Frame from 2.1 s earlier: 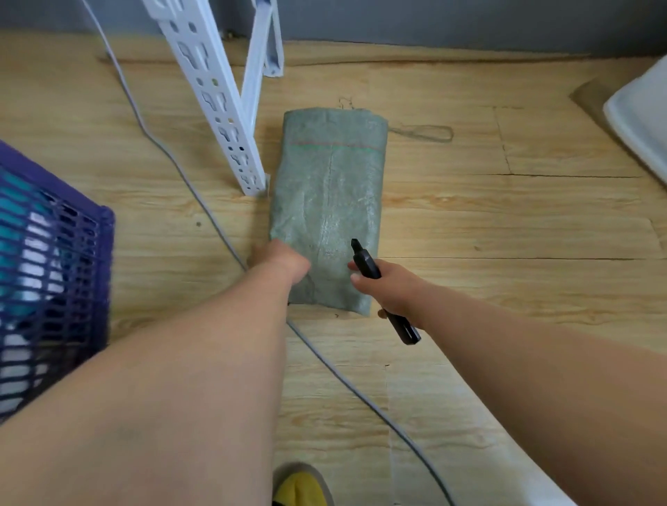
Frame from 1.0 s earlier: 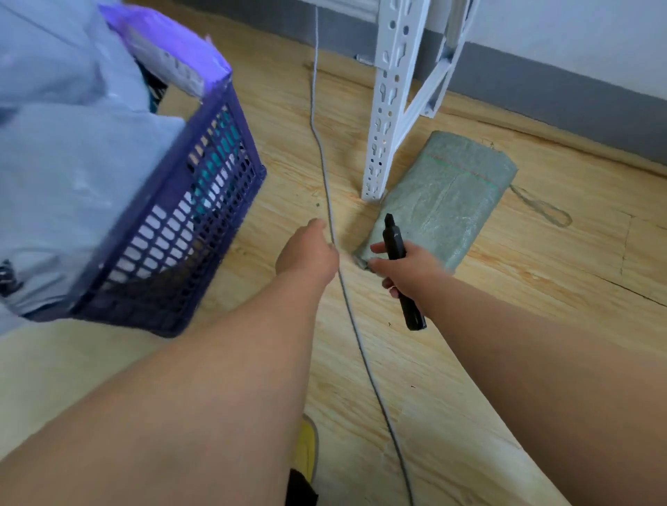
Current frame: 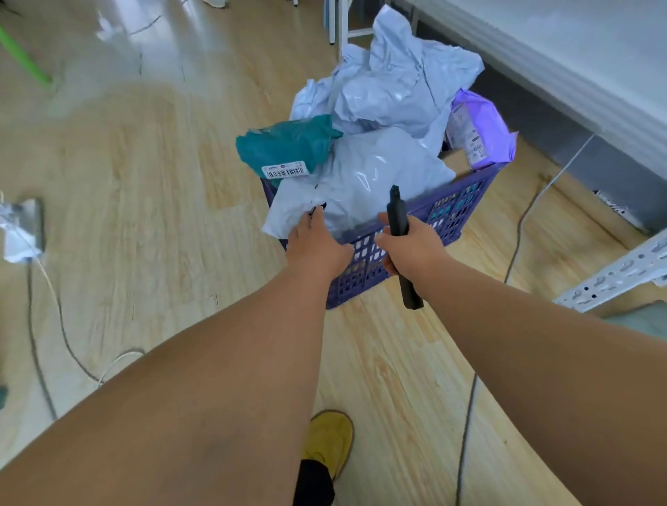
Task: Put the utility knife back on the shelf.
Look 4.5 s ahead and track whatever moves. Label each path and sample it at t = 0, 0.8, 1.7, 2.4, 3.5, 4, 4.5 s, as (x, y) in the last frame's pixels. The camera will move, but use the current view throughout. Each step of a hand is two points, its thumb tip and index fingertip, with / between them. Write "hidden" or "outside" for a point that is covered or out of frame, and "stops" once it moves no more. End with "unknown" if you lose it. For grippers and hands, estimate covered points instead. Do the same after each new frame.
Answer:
black utility knife: (404, 247) (356, 231) (346, 249) (297, 207) (321, 156) (343, 136) (357, 169)
teal parcel with barcode label: (287, 147) (287, 147) (287, 147) (207, 277) (290, 82) (292, 104) (306, 127)
left hand: (348, 243)/(316, 202) (271, 227)/(247, 209) (315, 241)/(321, 227) (245, 279)/(235, 250) (283, 111)/(275, 69) (320, 123)/(319, 107) (307, 116)/(318, 113)
right hand: (379, 236)/(377, 216) (347, 239)/(342, 229) (328, 244)/(325, 223) (306, 222)/(300, 196) (323, 169)/(315, 159) (344, 150)/(339, 119) (344, 164)/(341, 148)

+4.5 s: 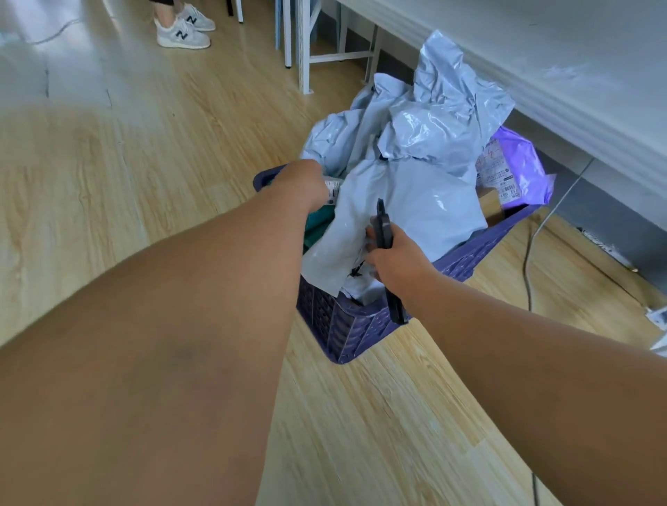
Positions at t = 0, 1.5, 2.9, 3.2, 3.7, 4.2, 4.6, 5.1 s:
black utility knife: (389, 259) outside outside outside outside outside hidden hidden
teal parcel with barcode label: (319, 209) hidden hidden (294, 191) stops
left hand: (311, 185)/(323, 180) outside outside (583, 303)/(559, 287) outside outside unknown
right hand: (371, 253)/(362, 228) outside outside outside outside outside unknown

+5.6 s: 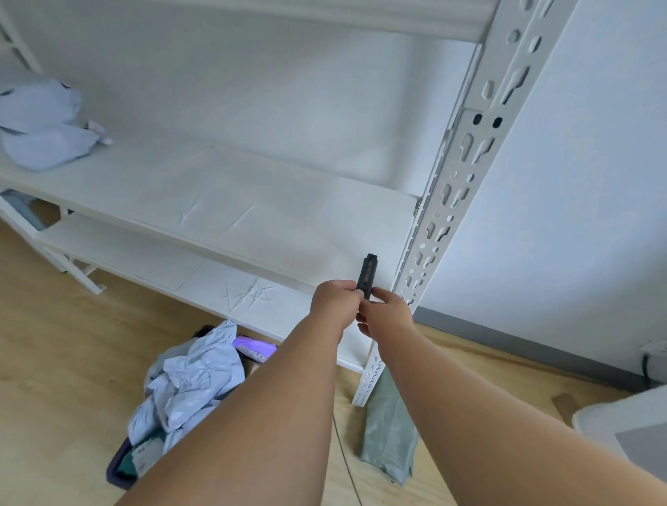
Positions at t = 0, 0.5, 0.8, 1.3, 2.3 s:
black utility knife: (366, 282) (360, 267) (355, 257) (360, 257) (354, 257)
left hand: (356, 299)/(365, 295) (356, 284)/(364, 277) (349, 273)/(358, 265) (350, 274)/(362, 270) (341, 266)/(344, 258)
right hand: (359, 300)/(369, 287) (357, 288)/(368, 278) (353, 284)/(362, 274) (352, 284)/(363, 280) (349, 276)/(366, 270)

